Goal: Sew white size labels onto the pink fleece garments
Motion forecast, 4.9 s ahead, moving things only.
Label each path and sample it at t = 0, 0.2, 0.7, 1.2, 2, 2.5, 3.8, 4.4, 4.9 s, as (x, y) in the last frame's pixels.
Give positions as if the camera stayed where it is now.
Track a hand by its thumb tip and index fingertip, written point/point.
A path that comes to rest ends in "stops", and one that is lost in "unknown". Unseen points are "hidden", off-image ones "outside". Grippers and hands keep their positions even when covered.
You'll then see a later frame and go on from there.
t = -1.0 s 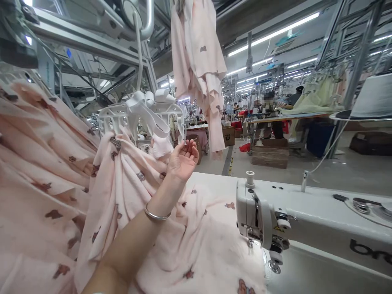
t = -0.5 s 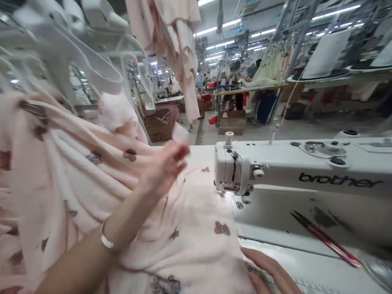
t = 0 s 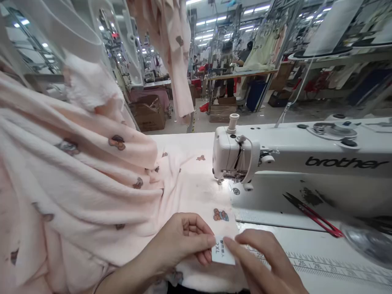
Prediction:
white size label: (223, 251) (220, 242) (211, 196) (218, 194) (224, 203) (225, 200) (219, 190) (216, 187) (218, 186)
pink fleece garment with bear print: (116, 196) (116, 196) (125, 199) (134, 199) (141, 194) (140, 195) (140, 191) stops
left hand: (219, 237)/(211, 240) (219, 232)/(209, 235) (212, 197)/(208, 200) (211, 191)/(212, 193) (221, 199)/(219, 202) (221, 219)/(230, 208) (213, 218)/(221, 199) (212, 210)/(221, 194) (212, 204)/(220, 192)

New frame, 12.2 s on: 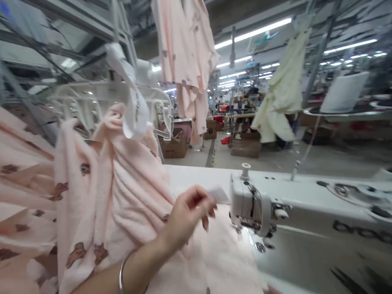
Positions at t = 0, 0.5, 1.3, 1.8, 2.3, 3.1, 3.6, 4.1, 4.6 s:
white size label: (217, 195) outside (233, 243) (244, 258) stops
pink fleece garment with bear print: (132, 212) (132, 212) (156, 221) (160, 219) (163, 220) (163, 220) (160, 220) (159, 220) (163, 220)
left hand: (211, 197)/(209, 202) (237, 286)/(228, 291) (227, 236)/(226, 238) (245, 253)/(239, 258) (241, 254)/(238, 259) (238, 255)/(237, 261) (235, 288)/(245, 267) outside/(244, 270) (229, 293)/(247, 270)

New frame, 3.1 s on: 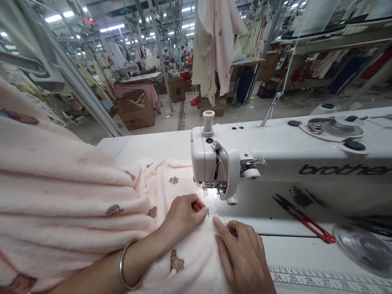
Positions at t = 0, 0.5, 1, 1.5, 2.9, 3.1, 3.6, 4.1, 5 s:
white size label: (209, 213) (210, 215) (208, 213) (208, 214) (202, 200) stops
pink fleece garment with bear print: (103, 216) (96, 218) (96, 217) (102, 217) (103, 207) (102, 206) (102, 206) (104, 208) (105, 209)
left hand: (205, 210)/(204, 214) (202, 243)/(211, 221) (197, 247)/(210, 222) (197, 246)/(212, 222) (189, 226)/(203, 208) (189, 224)/(203, 206) (192, 217)/(203, 200) (200, 196)/(200, 201) (199, 196)/(199, 198)
right hand: (222, 237)/(216, 220) (222, 239)/(215, 219) (221, 239)/(215, 220) (224, 237)/(217, 219) (234, 210)/(215, 198) (233, 227)/(210, 205) (228, 224)/(208, 205) (232, 226)/(208, 205) (231, 226)/(208, 205)

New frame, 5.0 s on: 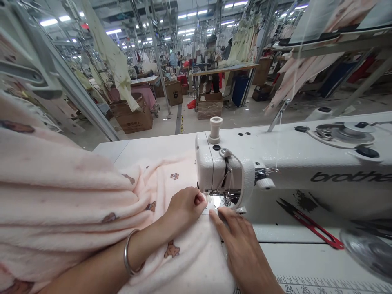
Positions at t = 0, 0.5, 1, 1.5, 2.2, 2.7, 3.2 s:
left hand: (202, 203)/(202, 204) (198, 235)/(209, 216) (196, 233)/(210, 216) (195, 233)/(210, 214) (195, 233)/(211, 214) (195, 234)/(211, 214) (193, 227)/(207, 210)

